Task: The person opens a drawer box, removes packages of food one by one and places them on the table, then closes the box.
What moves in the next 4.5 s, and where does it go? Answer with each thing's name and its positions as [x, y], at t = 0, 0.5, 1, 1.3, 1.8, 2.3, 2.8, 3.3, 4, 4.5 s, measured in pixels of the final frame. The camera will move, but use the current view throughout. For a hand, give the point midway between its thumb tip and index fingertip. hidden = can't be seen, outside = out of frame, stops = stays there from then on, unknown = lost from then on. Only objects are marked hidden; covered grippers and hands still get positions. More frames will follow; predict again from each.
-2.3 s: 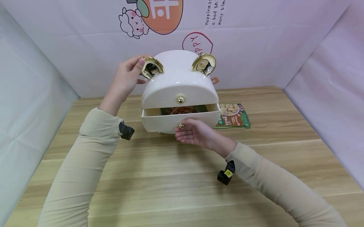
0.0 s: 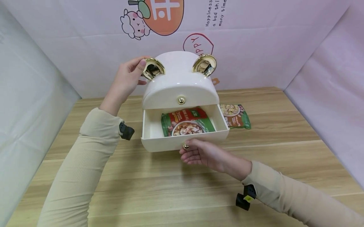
red and green soup packet: [187, 124] [187, 124] [187, 124] [187, 124] [187, 124] [187, 124] [187, 124] [187, 124] [187, 124] [186, 134]
right hand: [186, 148] [187, 152] [187, 157] [186, 160] [186, 161] [184, 173] [188, 148] [198, 116] [197, 119] [196, 118]

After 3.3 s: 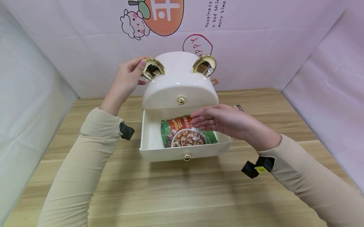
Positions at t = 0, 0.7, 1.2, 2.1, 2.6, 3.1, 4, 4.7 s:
red and green soup packet: [187, 132] [187, 132] [188, 133] [178, 135] [177, 133] [176, 131] [176, 130] [182, 128]
right hand: [198, 116] [197, 119] [195, 118] [196, 119] [195, 121] [192, 124] [193, 120] [203, 117]

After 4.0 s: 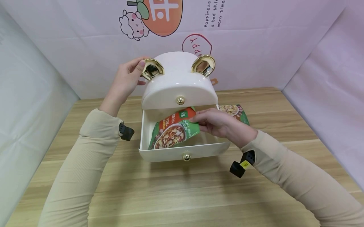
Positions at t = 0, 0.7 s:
right hand: [192, 120] [202, 117]

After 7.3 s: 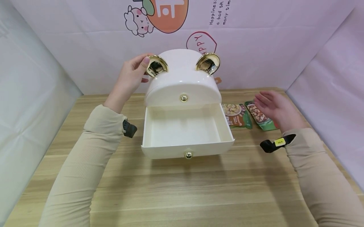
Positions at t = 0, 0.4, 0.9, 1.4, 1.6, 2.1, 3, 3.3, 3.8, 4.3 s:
white middle drawer with gold knob: [187, 136] [187, 136] [187, 136] [187, 136] [187, 136] [187, 136] [188, 134] [186, 130] [185, 124] [184, 119]
right hand: [263, 90] [246, 82] [216, 90] [183, 134] [176, 153] [180, 175] [184, 158] [182, 151] [179, 136] [179, 126]

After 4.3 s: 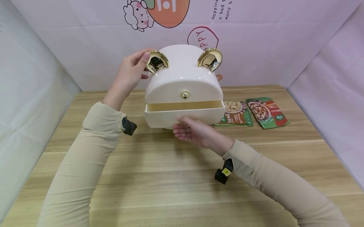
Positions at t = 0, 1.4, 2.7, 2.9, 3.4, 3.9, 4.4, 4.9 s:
right hand: [179, 124] [178, 117] [183, 129] [183, 128] [184, 127] [184, 127] [184, 129] [185, 133]

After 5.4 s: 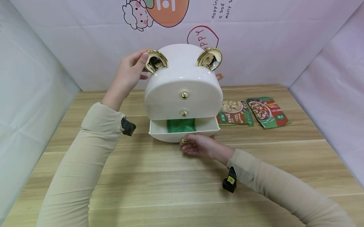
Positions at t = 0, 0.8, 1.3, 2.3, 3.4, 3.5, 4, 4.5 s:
white curved bottom drawer with gold knob: [184, 132] [185, 138] [185, 141] stops
green food packet with white label: [181, 125] [181, 125] [181, 125] [181, 125] [181, 125] [181, 125] [181, 125] [182, 136]
right hand: [186, 141] [186, 152] [187, 158] [188, 164] [191, 133] [194, 130] [199, 129] [197, 127]

